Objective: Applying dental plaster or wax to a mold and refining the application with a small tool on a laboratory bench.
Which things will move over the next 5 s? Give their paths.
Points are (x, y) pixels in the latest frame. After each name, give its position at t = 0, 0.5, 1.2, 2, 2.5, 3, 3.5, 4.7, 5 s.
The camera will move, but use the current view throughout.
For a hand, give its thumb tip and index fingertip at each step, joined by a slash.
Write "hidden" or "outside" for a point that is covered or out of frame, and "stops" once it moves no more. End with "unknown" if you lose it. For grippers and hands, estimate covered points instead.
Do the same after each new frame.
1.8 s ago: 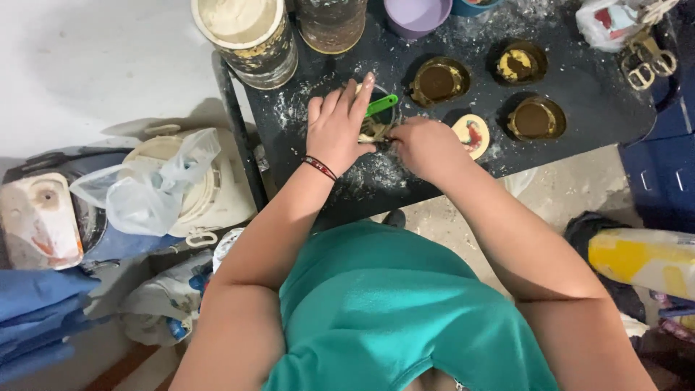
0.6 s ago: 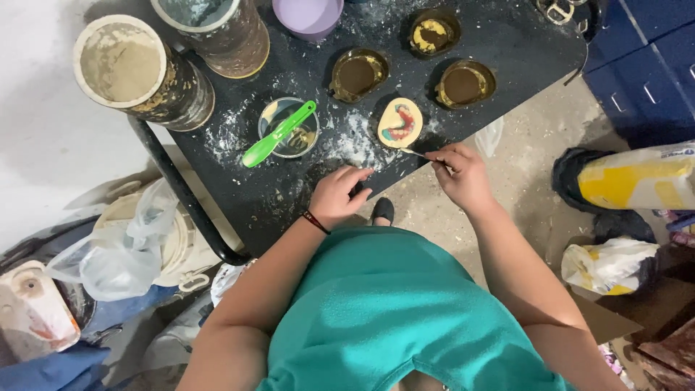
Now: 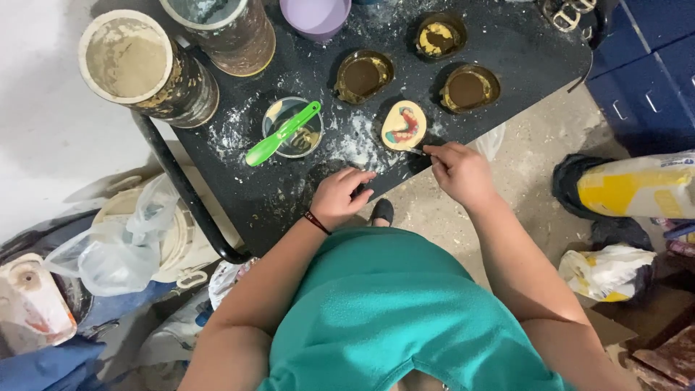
thin metal wax spatula: (442, 156) (449, 157) (454, 153) (453, 161) (446, 134) (341, 133) (462, 118) (461, 151) (461, 152)
left hand: (371, 190)/(374, 175) (371, 190)/(372, 176) (370, 190)/(372, 177) (392, 162)/(382, 109) (404, 184)/(394, 135) (324, 146)/(287, 81) (357, 160)/(363, 105) (391, 153)/(401, 92) (392, 155)/(398, 92)
right hand: (434, 160)/(428, 152) (443, 158)/(439, 151) (453, 155)/(447, 147) (446, 162)/(445, 150) (445, 131)/(439, 126) (345, 143)/(322, 133) (457, 121)/(459, 111) (453, 148)/(447, 142) (450, 150)/(445, 144)

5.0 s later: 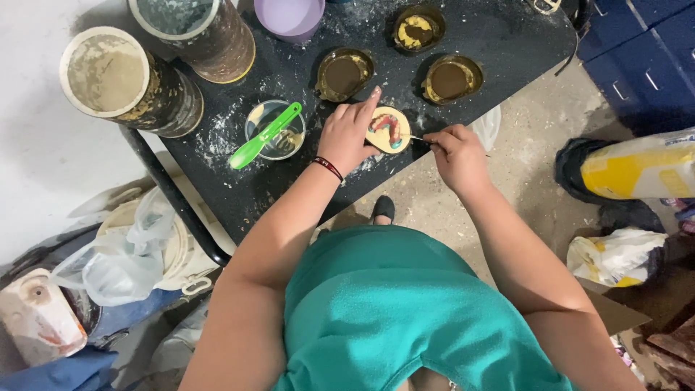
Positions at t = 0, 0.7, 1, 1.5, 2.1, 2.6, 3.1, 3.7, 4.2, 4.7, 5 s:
thin metal wax spatula: (445, 144) (441, 163) (418, 167) (423, 155) (417, 155) (420, 156) (412, 169) (312, 141) (319, 136) (428, 152) (417, 167)
left hand: (377, 153)/(376, 89) (395, 159)/(368, 97) (393, 167)/(365, 106) (368, 185)/(356, 147) (353, 198)/(350, 177) (352, 199)/(351, 179) (352, 200)/(349, 179) (291, 142)/(267, 84) (307, 145)/(267, 83) (354, 184)/(352, 147) (357, 197)/(354, 171)
right hand: (435, 144)/(429, 138) (433, 162)/(431, 155) (416, 166)/(411, 158) (413, 158)/(412, 148) (411, 155)/(410, 146) (414, 157)/(413, 148) (413, 167)/(409, 161) (316, 146)/(314, 146) (330, 138)/(330, 145) (418, 157)/(420, 140) (411, 170)/(412, 157)

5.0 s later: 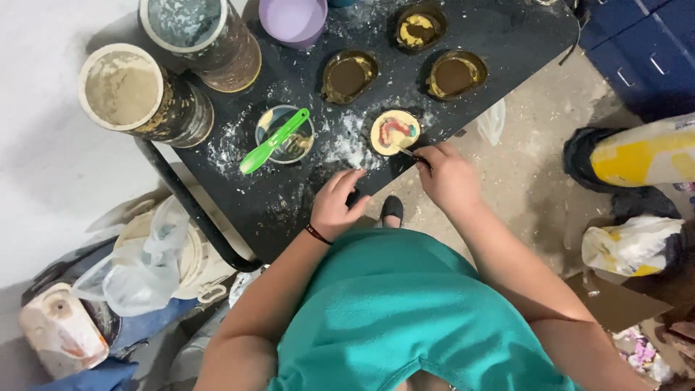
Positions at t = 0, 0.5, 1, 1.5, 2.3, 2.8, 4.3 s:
thin metal wax spatula: (426, 163) (423, 153) (424, 152) (423, 151) (436, 161) (444, 159) (451, 142)
left hand: (368, 196)/(363, 171) (365, 194)/(362, 172) (364, 195)/(361, 174) (364, 195)/(361, 174) (364, 195)/(361, 174) (362, 195)/(361, 174) (396, 166)/(372, 112)
right hand: (420, 166)/(420, 154) (417, 156)/(416, 147) (418, 154)/(420, 144) (416, 153)/(418, 144) (427, 163)/(428, 153) (438, 162)/(437, 150) (450, 142)/(445, 135)

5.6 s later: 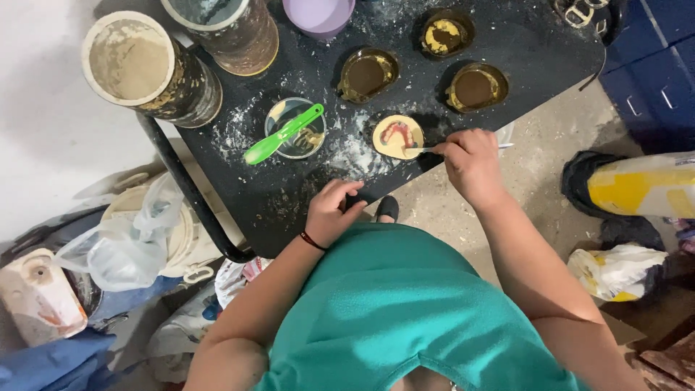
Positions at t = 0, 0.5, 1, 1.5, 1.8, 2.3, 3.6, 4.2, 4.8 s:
thin metal wax spatula: (456, 148) (452, 146) (457, 148) (462, 142) (464, 137) (453, 148) (465, 132) (460, 126) (453, 121)
right hand: (449, 146)/(440, 152) (445, 138)/(439, 149) (446, 152)/(442, 149) (449, 148)/(447, 146) (451, 142)/(452, 141) (442, 154)/(436, 150) (453, 134)/(447, 131) (449, 129)/(446, 126) (445, 125)/(439, 117)

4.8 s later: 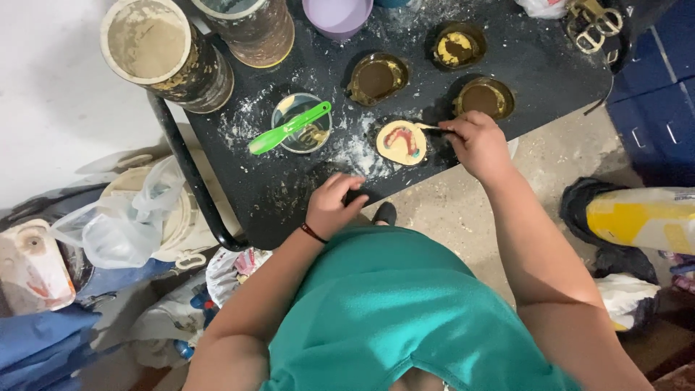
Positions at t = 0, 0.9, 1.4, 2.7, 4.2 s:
thin metal wax spatula: (457, 131) (460, 171) (456, 169) (359, 142) (437, 170)
left hand: (365, 197)/(363, 180) (401, 172)/(391, 120) (391, 178)/(382, 129) (329, 140)/(302, 79) (367, 194)/(370, 177)
right hand: (449, 134)/(444, 126) (456, 173)/(450, 165) (447, 171)/(444, 161) (376, 162)/(363, 150) (434, 174)/(430, 164)

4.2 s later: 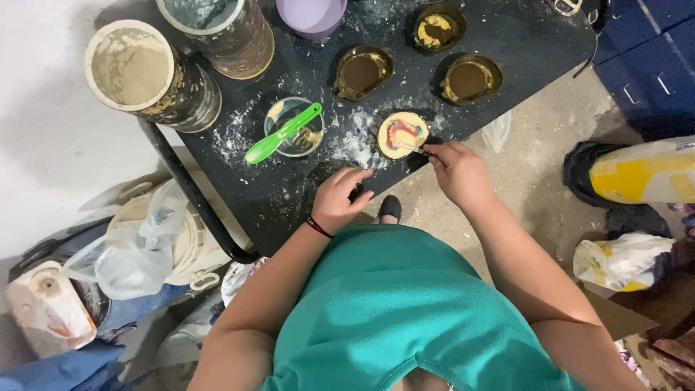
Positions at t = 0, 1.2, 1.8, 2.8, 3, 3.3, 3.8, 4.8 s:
dental flask with yellow plaster and pink denture: (403, 135) (403, 137) (388, 138) stops
thin metal wax spatula: (435, 155) (450, 151) (430, 116) (442, 147) (441, 151) (442, 150) (448, 144) (452, 124)
left hand: (370, 189)/(370, 172) (401, 170)/(385, 105) (391, 206)/(369, 152) (370, 209)/(366, 183) stops
right hand: (433, 159)/(428, 150) (455, 137)/(445, 143) (423, 114)/(419, 116) (434, 151)/(431, 146) (432, 156)/(427, 149) (434, 157)/(430, 149) (440, 152)/(436, 143) (437, 135)/(436, 130)

